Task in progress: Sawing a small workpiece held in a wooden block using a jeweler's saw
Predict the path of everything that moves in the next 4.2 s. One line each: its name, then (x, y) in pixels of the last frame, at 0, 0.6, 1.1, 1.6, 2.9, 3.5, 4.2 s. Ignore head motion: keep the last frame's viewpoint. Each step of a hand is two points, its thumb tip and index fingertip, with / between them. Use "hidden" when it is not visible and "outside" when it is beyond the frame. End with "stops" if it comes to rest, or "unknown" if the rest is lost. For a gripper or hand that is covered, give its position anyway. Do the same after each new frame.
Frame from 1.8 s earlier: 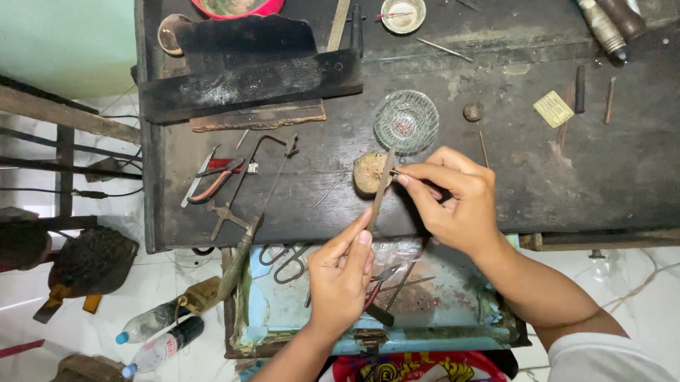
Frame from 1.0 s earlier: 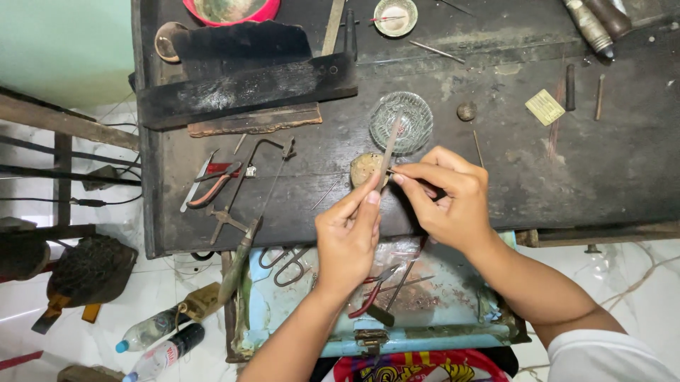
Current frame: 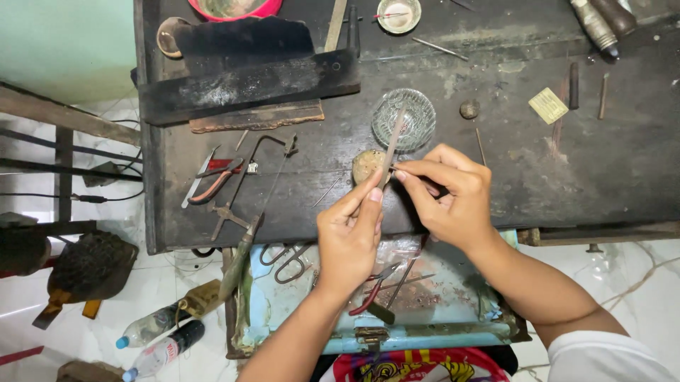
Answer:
flat metal file: (388, 164) (372, 155) (364, 169) (370, 166) (382, 184) (385, 177) (372, 164)
small metal workpiece: (393, 170) (398, 176) (397, 221) (393, 195) (393, 170) (392, 172) (406, 219)
left hand: (377, 194)/(382, 170) (373, 199)/(363, 166) (391, 229)/(385, 218) (365, 222)/(364, 187) (369, 224)/(375, 195) (370, 198)/(376, 172) (397, 222)/(392, 208)
right hand: (403, 169)/(394, 167) (407, 178)/(402, 178) (399, 216)/(394, 221) (401, 195)/(396, 191) (401, 168)/(393, 169) (400, 169)/(393, 172) (406, 206)/(399, 216)

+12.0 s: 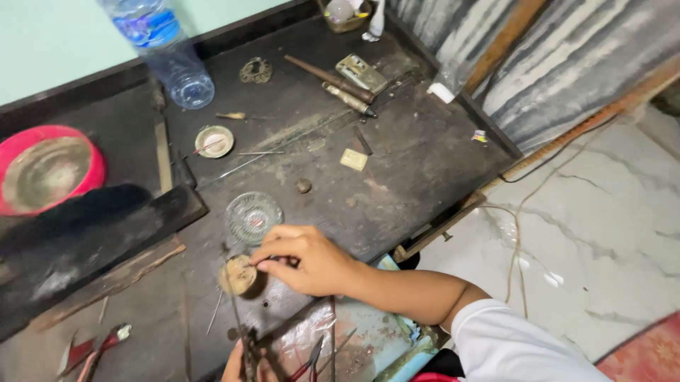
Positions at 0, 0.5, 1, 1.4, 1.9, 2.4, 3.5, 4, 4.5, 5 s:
jeweler's saw: (243, 331) (261, 332) (265, 335) (263, 334) (266, 324) (260, 309) (260, 323) (248, 314) (251, 305) (254, 312)
small metal workpiece: (251, 263) (257, 245) (246, 252) (239, 262) (242, 264) (241, 263) (243, 261) (251, 272) stops
left hand: (259, 356)/(244, 337) (260, 379)/(248, 353) outside/(251, 350) outside/(250, 351) (275, 381)/(255, 344) (273, 365)/(251, 330) (278, 378)/(253, 344) (258, 364)/(245, 334) (259, 352)/(246, 322) (262, 359)/(253, 327)
right hand: (260, 265)/(251, 262) (262, 243)/(257, 242) (257, 248)/(249, 251) (249, 257)/(241, 260) (251, 257)/(244, 262) (249, 257)/(247, 261) (249, 257)/(248, 260) (256, 274)/(254, 269) (257, 267)/(255, 266) (258, 266)/(256, 269)

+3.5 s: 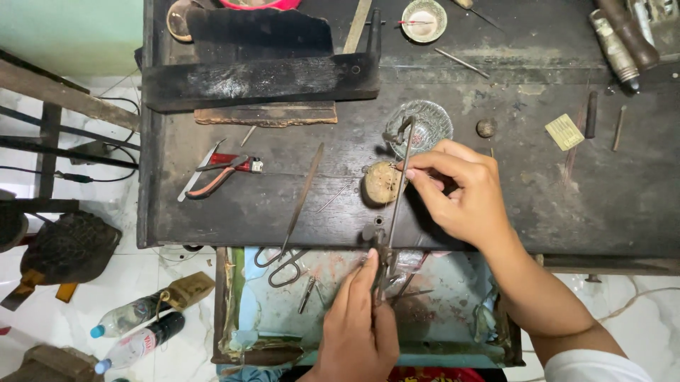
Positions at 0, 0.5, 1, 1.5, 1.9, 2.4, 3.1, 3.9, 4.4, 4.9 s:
jeweler's saw: (387, 239) (381, 224) (386, 217) (386, 225) (390, 217) (383, 235) (388, 218) (382, 242) (384, 232) (393, 209)
small metal workpiece: (402, 169) (404, 185) stops
left hand: (379, 298)/(372, 253) (369, 274)/(368, 239) (372, 264)/(374, 228) (374, 273)/(377, 238) (377, 265)/(380, 228) (376, 285)/(373, 246) (377, 265)/(377, 230) (372, 291)/(369, 254) (372, 281)/(373, 243) (381, 253)/(383, 218)
right hand: (410, 168)/(406, 171) (408, 190)/(409, 184) (413, 183)/(411, 182) (416, 183)/(413, 185) stops

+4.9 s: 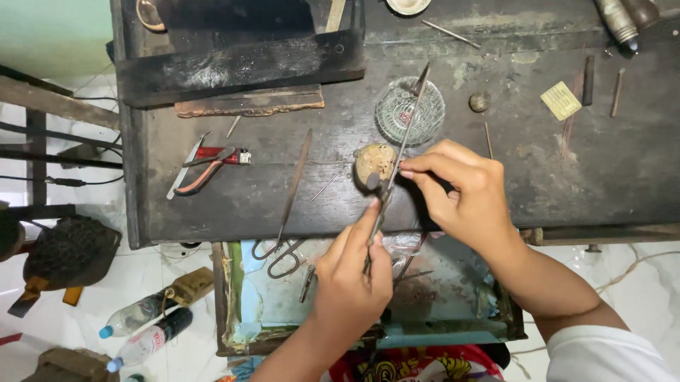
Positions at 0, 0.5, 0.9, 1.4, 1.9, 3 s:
jeweler's saw: (386, 192) (385, 192) (386, 191) (381, 209) (376, 222) (374, 222)
left hand: (375, 238)/(376, 203) (373, 241)/(373, 206) (375, 238)/(376, 204) (372, 262)/(370, 224) (371, 274)/(367, 234) (364, 273)/(362, 236)

